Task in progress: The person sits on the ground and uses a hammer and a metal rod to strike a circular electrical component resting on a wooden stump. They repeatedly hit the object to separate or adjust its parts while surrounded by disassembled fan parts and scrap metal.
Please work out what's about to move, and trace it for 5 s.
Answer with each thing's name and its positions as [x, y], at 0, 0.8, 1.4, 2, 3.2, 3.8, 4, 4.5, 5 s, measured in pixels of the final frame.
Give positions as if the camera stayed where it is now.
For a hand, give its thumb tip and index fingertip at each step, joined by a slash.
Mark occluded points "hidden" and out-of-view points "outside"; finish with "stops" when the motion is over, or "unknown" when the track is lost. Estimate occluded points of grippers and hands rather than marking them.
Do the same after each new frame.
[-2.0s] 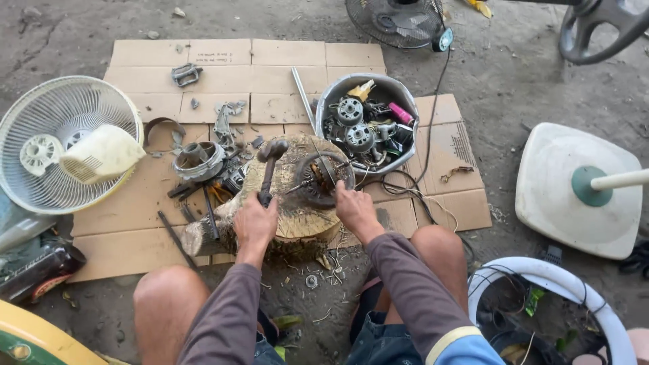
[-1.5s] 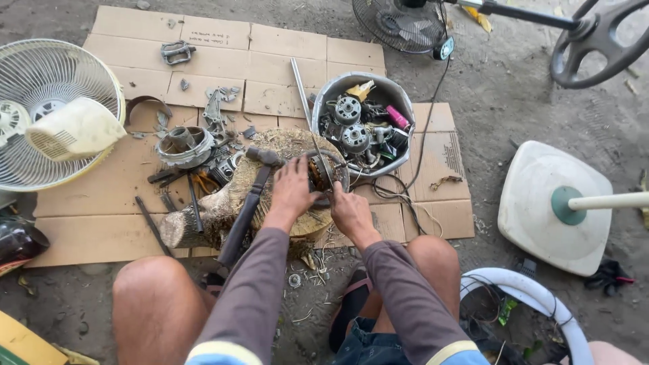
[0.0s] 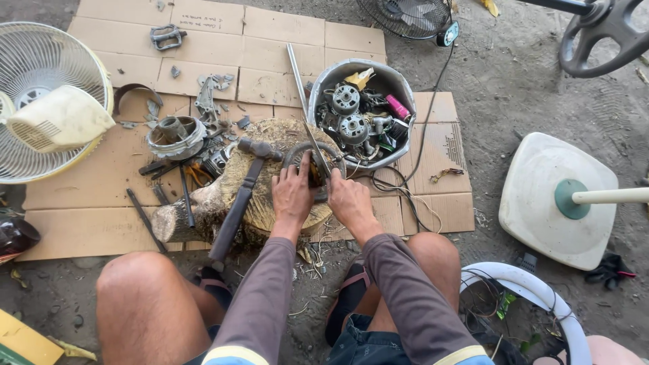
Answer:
ball-peen hammer with dark handle: [243, 193] [242, 189] [295, 184] [303, 188] [253, 193] stops
flat metal knife blade: [319, 155] [320, 155] [320, 163] [324, 165] [321, 155] [317, 160] [323, 153] [334, 149] [325, 153]
left hand: [315, 185]/[306, 151] [251, 193]/[235, 184] [296, 194]/[289, 196] [304, 189]/[298, 187] [261, 197]/[247, 186] [312, 184]/[302, 147] [310, 189]/[301, 150] [307, 180]/[303, 149] [299, 185]/[307, 163]
right hand: [327, 182]/[335, 183] [327, 188]/[335, 193] [328, 191]/[334, 194] [330, 189]/[334, 192] [330, 188]/[334, 186] [328, 196]/[331, 191] [328, 188]/[337, 191] [333, 180]/[339, 180] [329, 180]/[334, 177]

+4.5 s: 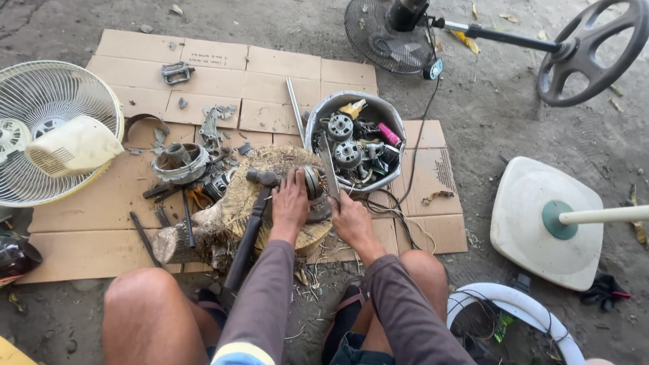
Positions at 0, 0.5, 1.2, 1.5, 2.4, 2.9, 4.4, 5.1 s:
ball-peen hammer with dark handle: [256, 216] [256, 216] [256, 216] [256, 216] [293, 199] [302, 197] [293, 214] [247, 213]
flat metal knife blade: [330, 174] [322, 178] [307, 184] [307, 186] [315, 191] [317, 197] [318, 194] [312, 188]
round motor stator with copper windings and shaft: [311, 184] [312, 193] [303, 197] stops
left hand: [306, 204]/[301, 175] [298, 209]/[306, 188] [310, 217]/[302, 198] [293, 206]/[283, 195] [290, 210]/[281, 215] [312, 215]/[308, 209] [298, 219]/[287, 214] [253, 223]/[242, 227]
right hand: [329, 203]/[335, 203] [326, 203]/[331, 200] [321, 207]/[328, 211] [320, 211]/[329, 214] [327, 214]/[325, 215] [329, 214]/[326, 215] [328, 211]/[326, 207] [320, 208]/[324, 208]

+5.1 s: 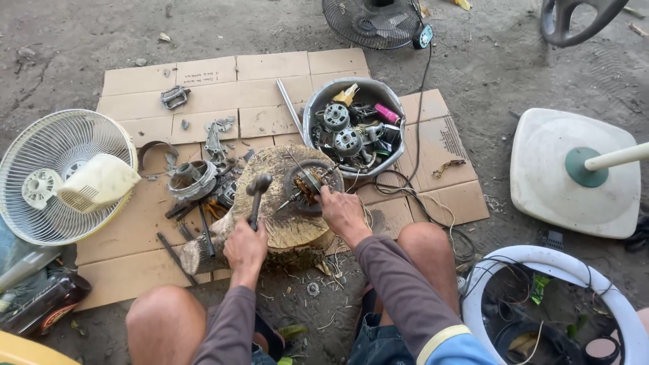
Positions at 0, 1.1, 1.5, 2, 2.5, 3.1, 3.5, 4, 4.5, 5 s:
ball-peen hammer with dark handle: [253, 215] [262, 227] stops
flat metal knife blade: [311, 181] [324, 195] [323, 193] [307, 180] [329, 168] [320, 166] [310, 167] [309, 168] [301, 171] [303, 173]
left hand: [261, 224]/[253, 229] [302, 207]/[316, 175] [302, 208]/[314, 175] [309, 204]/[286, 172] [314, 202]/[289, 177] [315, 198]/[287, 181] [318, 200]/[291, 184] [308, 207]/[296, 183] [307, 210]/[299, 190] [308, 209]/[302, 190]
right hand: [322, 199]/[327, 198] [326, 185]/[330, 153] [333, 195]/[327, 156] [323, 204]/[327, 193] [338, 188]/[334, 185] [327, 183]/[333, 189] [324, 187]/[328, 189] [325, 191]/[327, 193] [319, 192]/[322, 191] [326, 199]/[326, 200]

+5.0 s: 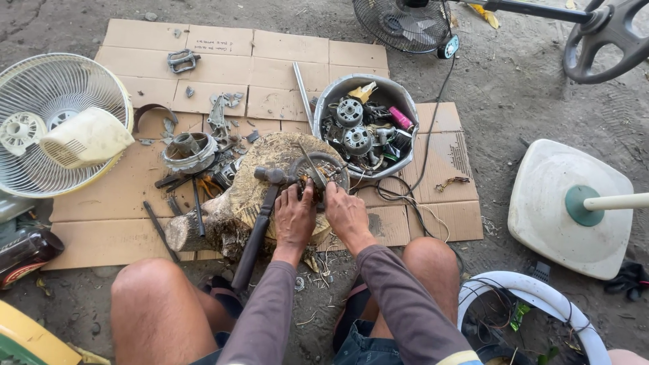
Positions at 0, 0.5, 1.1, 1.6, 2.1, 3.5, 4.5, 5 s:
ball-peen hammer with dark handle: [263, 216] [261, 213] [297, 193] [302, 165] [290, 193] [260, 204] stops
flat metal knife blade: [313, 166] [313, 172] [315, 179] [319, 185] [322, 178] [314, 168] stops
left hand: [312, 204]/[309, 183] [269, 223]/[254, 217] [294, 209]/[287, 207] [311, 193]/[302, 180] [291, 209]/[286, 210] [282, 205]/[287, 205] [284, 211]/[286, 209] [270, 214]/[253, 202]

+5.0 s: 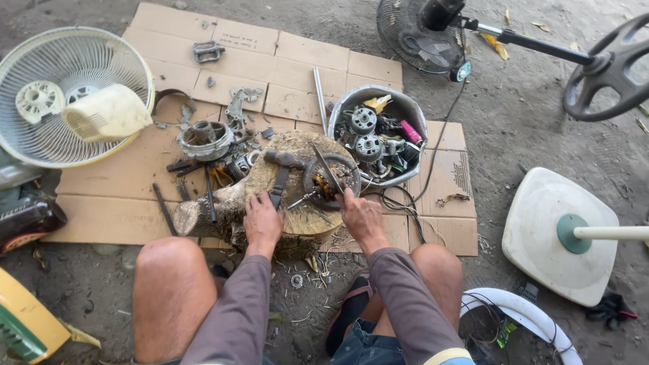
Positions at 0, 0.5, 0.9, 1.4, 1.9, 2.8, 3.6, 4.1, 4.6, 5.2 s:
ball-peen hammer with dark handle: [275, 199] [293, 177] [315, 199] [331, 186] [312, 194] [306, 182] [267, 172] [283, 186] [272, 200] [272, 200]
left hand: [280, 212]/[265, 198] [305, 187]/[294, 194] [318, 211]/[311, 211] [335, 213]/[328, 210] [312, 212]/[304, 208] [313, 211]/[306, 212] [374, 162]/[373, 168] [290, 206]/[278, 205] [308, 196]/[304, 186] [292, 204]/[298, 204]
right hand: [339, 198]/[349, 203] [342, 199]/[348, 203] [348, 201]/[347, 203] [350, 202]/[349, 208] [345, 202]/[343, 202] [353, 202]/[353, 206] [354, 202]/[353, 205] [354, 202]/[352, 203] [351, 205]/[351, 207] [344, 205]/[349, 208]

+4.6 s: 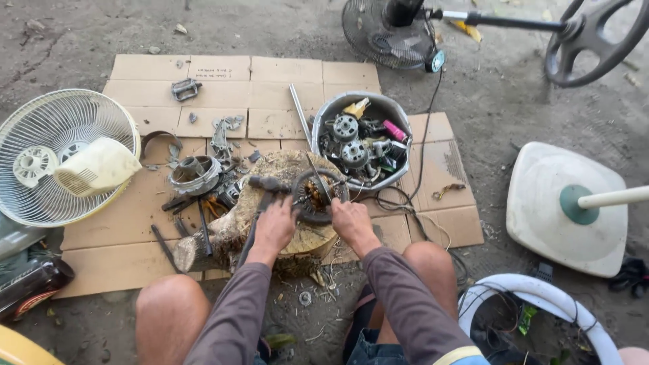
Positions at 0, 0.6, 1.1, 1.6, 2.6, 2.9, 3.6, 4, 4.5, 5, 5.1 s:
left hand: [294, 209]/[290, 200] [282, 219]/[288, 218] [284, 223]/[290, 223] [297, 220]/[288, 205] [318, 213]/[304, 190] [312, 213]/[295, 182] [314, 212]/[301, 180] [316, 213]/[301, 180] [316, 213]/[294, 183] stops
right hand: [338, 212]/[339, 214] [331, 213]/[337, 214] [332, 212]/[339, 212] [329, 214]/[337, 215] [329, 214]/[335, 216] [327, 215]/[336, 214] [327, 199]/[337, 205] stops

